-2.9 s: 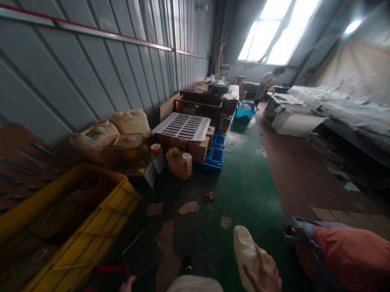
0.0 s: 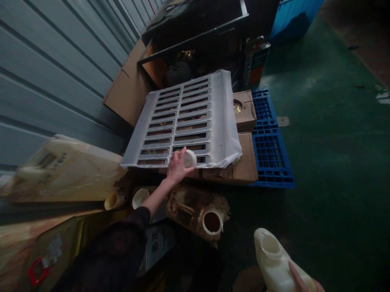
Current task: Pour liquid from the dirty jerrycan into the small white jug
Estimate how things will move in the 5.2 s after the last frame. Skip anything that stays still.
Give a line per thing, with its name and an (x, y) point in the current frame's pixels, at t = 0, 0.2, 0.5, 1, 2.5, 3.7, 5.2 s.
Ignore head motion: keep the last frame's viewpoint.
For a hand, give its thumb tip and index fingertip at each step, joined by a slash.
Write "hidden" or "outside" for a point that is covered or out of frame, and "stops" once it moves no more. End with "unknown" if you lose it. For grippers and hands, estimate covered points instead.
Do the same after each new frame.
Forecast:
dirty stained jerrycan: (196, 212) (196, 212) (196, 212) (197, 213) (234, 229) (251, 240) (255, 244)
small white jug: hidden hidden (280, 269) (286, 281) (309, 289) (310, 290) (304, 287)
left hand: (193, 167)/(187, 149) (192, 165)/(185, 150) (186, 209)/(186, 200) (194, 220)/(194, 215) (271, 264)/(265, 250) (294, 276)/(287, 261) (297, 275)/(288, 264)

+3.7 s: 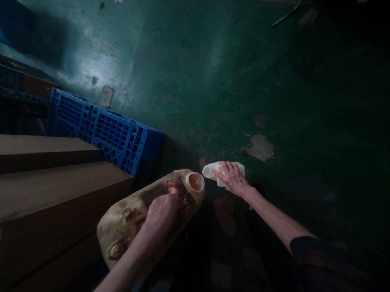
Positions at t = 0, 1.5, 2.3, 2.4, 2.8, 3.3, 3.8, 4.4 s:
dirty stained jerrycan: (151, 221) (163, 215) (165, 211) stops
left hand: (182, 201)/(176, 195) (193, 190)/(189, 189) (196, 190)/(191, 188) (197, 190)/(192, 189) stops

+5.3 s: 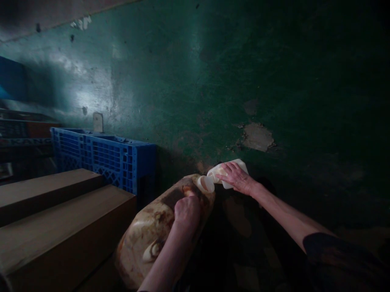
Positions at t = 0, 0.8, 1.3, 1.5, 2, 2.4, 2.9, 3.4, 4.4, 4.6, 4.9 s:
dirty stained jerrycan: (166, 230) (166, 231) (166, 231) (166, 231) (166, 231) (166, 231) (164, 233) (156, 242) (125, 288) outside outside
small white jug: (228, 174) (228, 174) (228, 174) (228, 174) (228, 174) (228, 174) (227, 176) (224, 181) (210, 213) (206, 219) (200, 239)
left hand: (192, 200)/(191, 199) (192, 200)/(191, 199) (194, 200)/(191, 200) (193, 201)/(191, 201) (191, 201)/(190, 198) (194, 200)/(192, 200) (192, 202)/(190, 200) (182, 218)/(181, 209) (155, 272)/(155, 259) (147, 283)/(148, 272) outside/(139, 287)
right hand: (233, 186)/(215, 173) (233, 187)/(216, 174) (233, 187)/(217, 175) (232, 187)/(217, 175) (233, 188)/(216, 175) (232, 188)/(216, 175) (233, 190)/(215, 174) (230, 195)/(210, 181) (223, 231)/(192, 214) (221, 240)/(188, 222) (219, 262)/(183, 242)

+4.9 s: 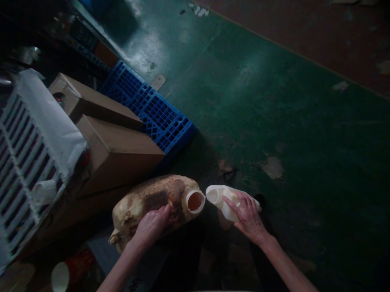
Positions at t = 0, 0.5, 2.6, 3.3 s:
dirty stained jerrycan: (157, 210) (138, 221) (98, 227) (98, 227)
small white jug: (232, 202) (233, 209) (175, 210) (181, 210)
white screw cap: (44, 192) (44, 192) (53, 186) (111, 220)
left hand: (172, 218)/(169, 212) (152, 228)/(149, 227) (64, 189)/(44, 179) (115, 230)/(102, 215)
right hand: (235, 220)/(225, 197) (238, 226)/(226, 203) (187, 219)/(171, 201) (190, 220)/(176, 199)

